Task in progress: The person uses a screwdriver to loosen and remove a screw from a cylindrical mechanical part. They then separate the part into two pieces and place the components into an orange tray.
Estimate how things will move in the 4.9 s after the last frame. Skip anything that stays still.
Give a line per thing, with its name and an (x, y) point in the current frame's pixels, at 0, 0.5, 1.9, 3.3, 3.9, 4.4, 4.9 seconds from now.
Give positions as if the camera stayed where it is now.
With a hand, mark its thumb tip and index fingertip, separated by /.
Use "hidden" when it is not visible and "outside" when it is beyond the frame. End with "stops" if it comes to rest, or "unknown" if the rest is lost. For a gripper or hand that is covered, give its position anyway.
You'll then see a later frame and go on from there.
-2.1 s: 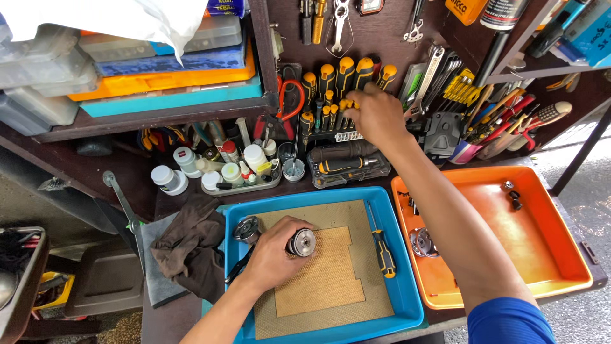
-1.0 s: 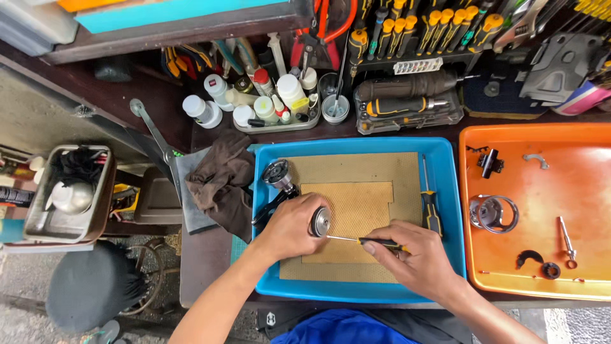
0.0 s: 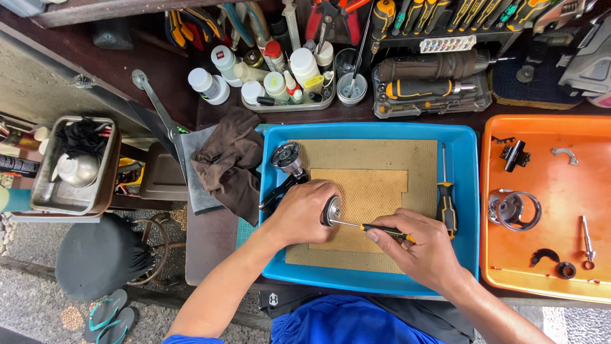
right hand: (371, 235)/(372, 225) (367, 235)/(369, 228) (367, 232)/(364, 244) (366, 225)/(374, 229) (373, 229)/(378, 220) (370, 231)/(375, 224) (376, 216)/(375, 211)

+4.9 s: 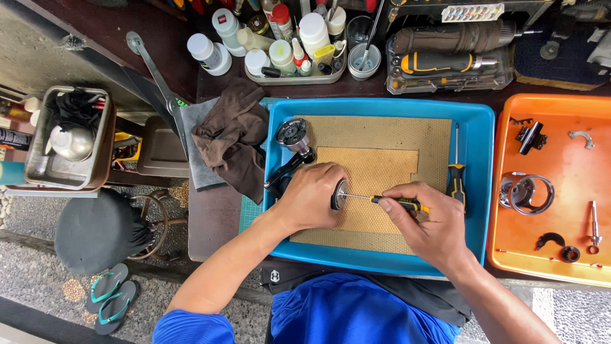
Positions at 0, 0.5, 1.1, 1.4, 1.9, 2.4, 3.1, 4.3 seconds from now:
right hand: (386, 196)/(385, 192) (386, 195)/(387, 190) (382, 202)/(387, 202) (380, 198)/(380, 198) (382, 198)/(385, 201) (387, 200)/(387, 193) (387, 203)/(384, 206) (388, 211)/(387, 202)

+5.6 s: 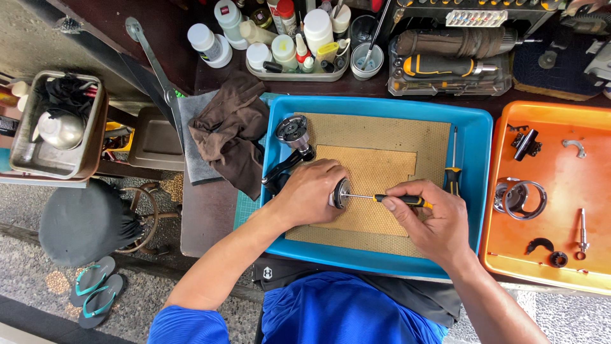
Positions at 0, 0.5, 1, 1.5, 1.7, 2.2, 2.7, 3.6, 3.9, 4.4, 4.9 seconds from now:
cylindrical metal fishing reel spool: (341, 193) (343, 197) (343, 197) (343, 198) (342, 197) (339, 191) (360, 178) (345, 178) (344, 182) (333, 194) (334, 194)
small black and yellow screwdriver: (391, 200) (390, 202) (390, 206) (390, 204) (390, 203) (523, 111) outside outside outside hidden hidden
small black and yellow screwdriver: hidden hidden hidden hidden hidden hidden hidden outside (488, 114) (389, 216) (381, 212)
left hand: (343, 205)/(345, 181) (338, 209)/(342, 186) (338, 208)/(342, 188) (336, 209)/(342, 188) (337, 208)/(341, 187) (343, 198)/(343, 181) (365, 191)/(362, 170) (350, 187)/(352, 169) (346, 188)/(359, 171) (351, 213)/(348, 182) (352, 211)/(346, 182)
right hand: (389, 200)/(391, 193) (382, 201)/(384, 199) (380, 206)/(379, 209) (385, 204)/(387, 201) (381, 211)/(389, 196) (514, 111)/(532, 104) outside outside (494, 114)/(481, 95) (387, 215)/(388, 212) (380, 212)/(383, 207)

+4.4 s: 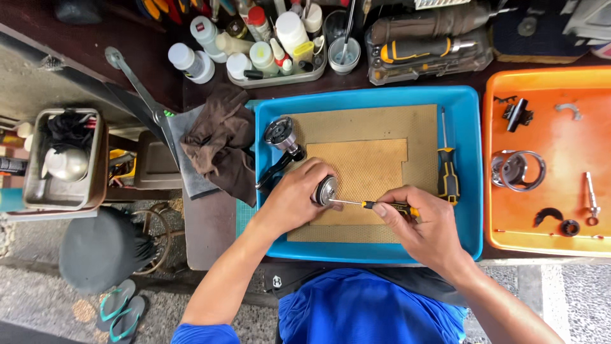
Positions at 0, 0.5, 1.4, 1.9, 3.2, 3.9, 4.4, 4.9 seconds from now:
right hand: (378, 205)/(380, 202) (371, 203)/(374, 197) (373, 205)/(376, 209) (367, 205)/(369, 207) (364, 208)/(367, 205) (365, 220)/(384, 191) (369, 210)/(383, 194) (370, 203)/(380, 196)

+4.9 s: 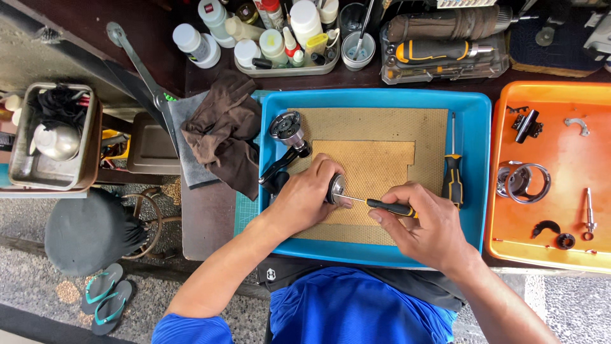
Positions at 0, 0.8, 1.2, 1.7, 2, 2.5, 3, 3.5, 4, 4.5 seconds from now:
small black and yellow screwdriver: (382, 205) (395, 176) (399, 173) (397, 183) (394, 181) (393, 181) (393, 182) (387, 191) (390, 190) (394, 186)
left hand: (346, 201)/(340, 174) (340, 201)/(348, 167) (347, 204)/(349, 171) (334, 203)/(350, 168) stops
right hand: (377, 206)/(388, 200) (393, 188)/(400, 169) (403, 171)/(401, 167) (395, 182)/(402, 179) (392, 179)/(398, 176) (393, 179)/(397, 177) (391, 178)/(397, 177) (385, 187)/(384, 190) (397, 184)/(391, 183) (399, 190)/(395, 182)

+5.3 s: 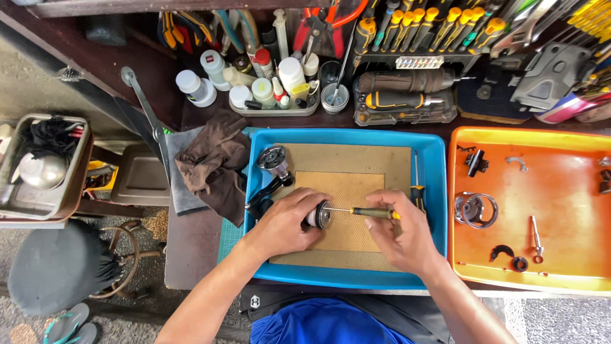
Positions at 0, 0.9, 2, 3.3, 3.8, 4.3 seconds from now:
left hand: (318, 227)/(331, 200) (318, 229)/(331, 201) (321, 225)/(318, 197) (323, 229)/(314, 212) stops
right hand: (369, 218)/(369, 200) (368, 216)/(365, 211) (365, 218)/(367, 209) (358, 216)/(358, 216) (361, 215)/(365, 211) (364, 214)/(366, 215)

